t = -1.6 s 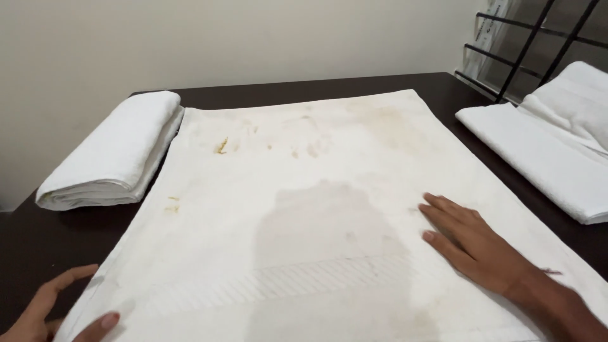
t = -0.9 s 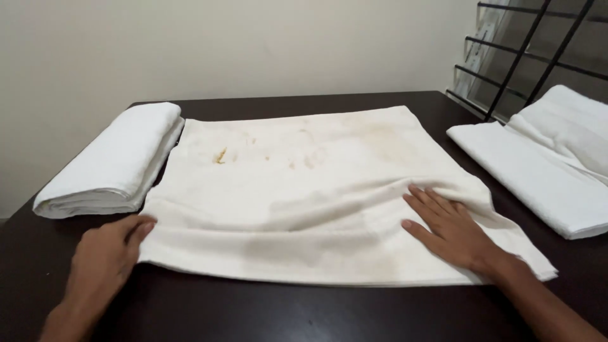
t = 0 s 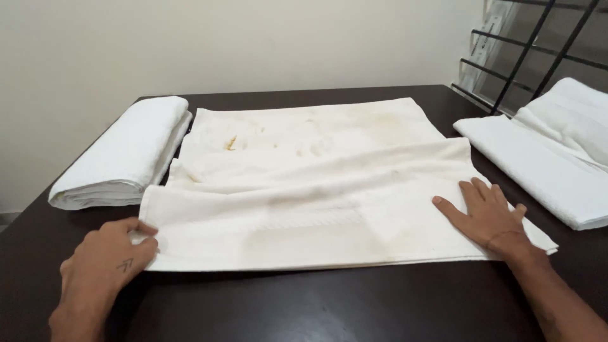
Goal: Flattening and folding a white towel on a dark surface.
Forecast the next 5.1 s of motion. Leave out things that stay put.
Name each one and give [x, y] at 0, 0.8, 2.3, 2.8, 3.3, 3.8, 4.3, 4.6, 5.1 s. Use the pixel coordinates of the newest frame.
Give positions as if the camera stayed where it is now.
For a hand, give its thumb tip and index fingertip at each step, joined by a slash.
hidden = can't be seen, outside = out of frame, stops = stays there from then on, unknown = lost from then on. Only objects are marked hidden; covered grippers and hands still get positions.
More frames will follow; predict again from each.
stained off-white towel: [318, 182] [307, 191] [304, 189] [304, 189] [309, 197] [316, 206] [320, 214] stops
left hand: [151, 251]/[147, 237] [234, 187]/[217, 160] [255, 160]/[236, 148] [216, 165]/[200, 161] [191, 164]/[173, 148] [207, 146]/[188, 156] [202, 147]/[187, 156] [205, 152]/[206, 150] [223, 133]/[216, 141]
right hand: [436, 205]/[462, 189] [387, 171]/[398, 157] [364, 148]/[370, 153] [383, 156]/[388, 149] [421, 150]/[434, 145] [433, 158]/[429, 149] [434, 169]/[438, 164] [416, 147]/[449, 142] [428, 149]/[422, 141]

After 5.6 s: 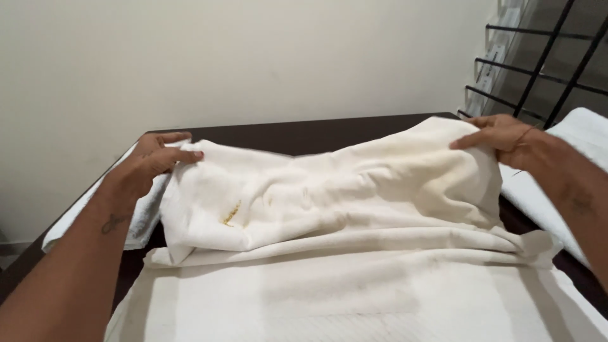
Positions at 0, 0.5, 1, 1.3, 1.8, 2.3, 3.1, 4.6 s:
stained off-white towel: [333, 252] [346, 265] [357, 276] [352, 259] [321, 123] [332, 207] [334, 237] [330, 249]
left hand: [201, 159]/[192, 143] [207, 184]/[200, 179] [226, 317]/[227, 291] [235, 237]/[229, 226] [222, 81]/[206, 69] [172, 252]/[183, 237] [118, 326]/[141, 308] [156, 297]/[139, 267]
right hand: [453, 140]/[454, 135] [502, 196]/[496, 175] [556, 236]/[551, 219] [483, 200]/[492, 196] [433, 94]/[443, 96] [513, 237]/[497, 210] [562, 267]/[544, 257] [534, 251]/[541, 252]

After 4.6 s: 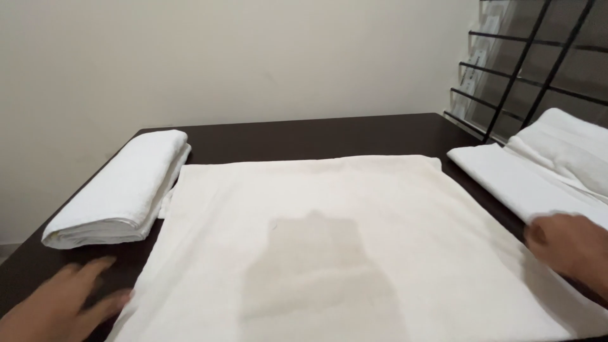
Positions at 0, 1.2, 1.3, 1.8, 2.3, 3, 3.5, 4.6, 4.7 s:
stained off-white towel: [318, 242] [317, 229] [317, 230] [314, 231] [315, 255] [321, 252] [320, 252] [320, 247] [313, 231]
left hand: [124, 299]/[105, 265] [200, 169]/[205, 157] [203, 171]/[206, 159] [184, 167]/[189, 136] [138, 233]/[145, 199] [180, 183]/[174, 178] [185, 190]/[175, 187] [177, 193]/[190, 189] [190, 145]/[197, 137]
right hand: [531, 242]/[538, 243] [405, 159]/[411, 147] [406, 161]/[413, 148] [431, 171]/[432, 152] [442, 203]/[445, 197] [403, 193]/[411, 173] [408, 193]/[424, 180] [454, 174]/[446, 173] [425, 137]/[426, 128]

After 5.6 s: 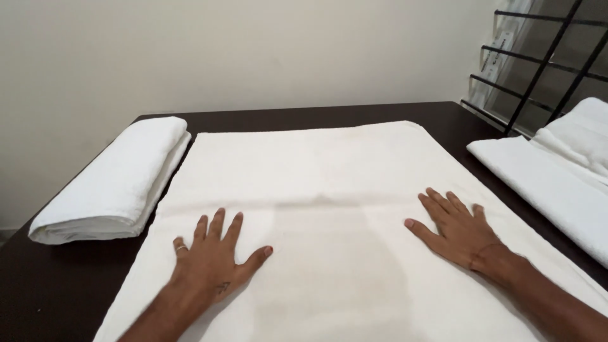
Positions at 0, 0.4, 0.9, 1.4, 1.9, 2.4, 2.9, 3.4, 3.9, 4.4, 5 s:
left hand: [268, 250]/[232, 220] [271, 194]/[241, 181] [237, 192]/[227, 194] [217, 233]/[176, 208] [229, 244]/[190, 215] [156, 249]/[153, 237] [188, 258]/[179, 226] [242, 272]/[222, 235] [284, 237]/[262, 209] [239, 240]/[216, 220] [271, 267]/[253, 237]
right hand: [407, 226]/[425, 197] [382, 206]/[401, 185] [393, 198]/[407, 187] [435, 211]/[448, 191] [388, 228]/[407, 201] [440, 227]/[451, 218] [413, 247]/[426, 221] [427, 248]/[434, 217] [367, 225]/[377, 206] [440, 227]/[452, 206] [364, 242]/[383, 233]

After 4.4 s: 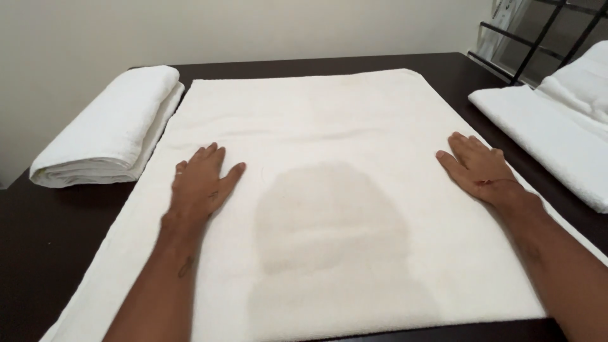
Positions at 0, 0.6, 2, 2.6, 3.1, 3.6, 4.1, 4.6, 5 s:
left hand: [242, 168]/[219, 150] [272, 189]/[254, 164] [239, 186]/[216, 159] [237, 182]/[212, 162] [214, 185]/[198, 170] [260, 190]/[240, 164] [312, 176]/[300, 150] [234, 174]/[208, 152] [232, 170]/[208, 153]
right hand: [438, 158]/[453, 140] [361, 170]/[381, 164] [380, 168]/[387, 150] [392, 167]/[396, 153] [427, 161]/[430, 152] [381, 176]/[391, 152] [314, 168]/[316, 148] [404, 154]/[415, 136] [424, 153]/[434, 141]

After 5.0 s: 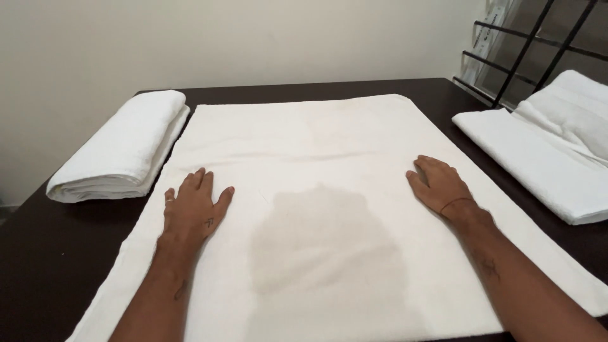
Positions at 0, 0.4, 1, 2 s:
left hand: [230, 193]/[207, 177] [277, 157]/[258, 142] [277, 155]/[258, 144] [230, 195]/[197, 173]
right hand: [410, 176]/[419, 165] [372, 154]/[383, 139] [361, 154]/[371, 141] [354, 185]/[358, 165]

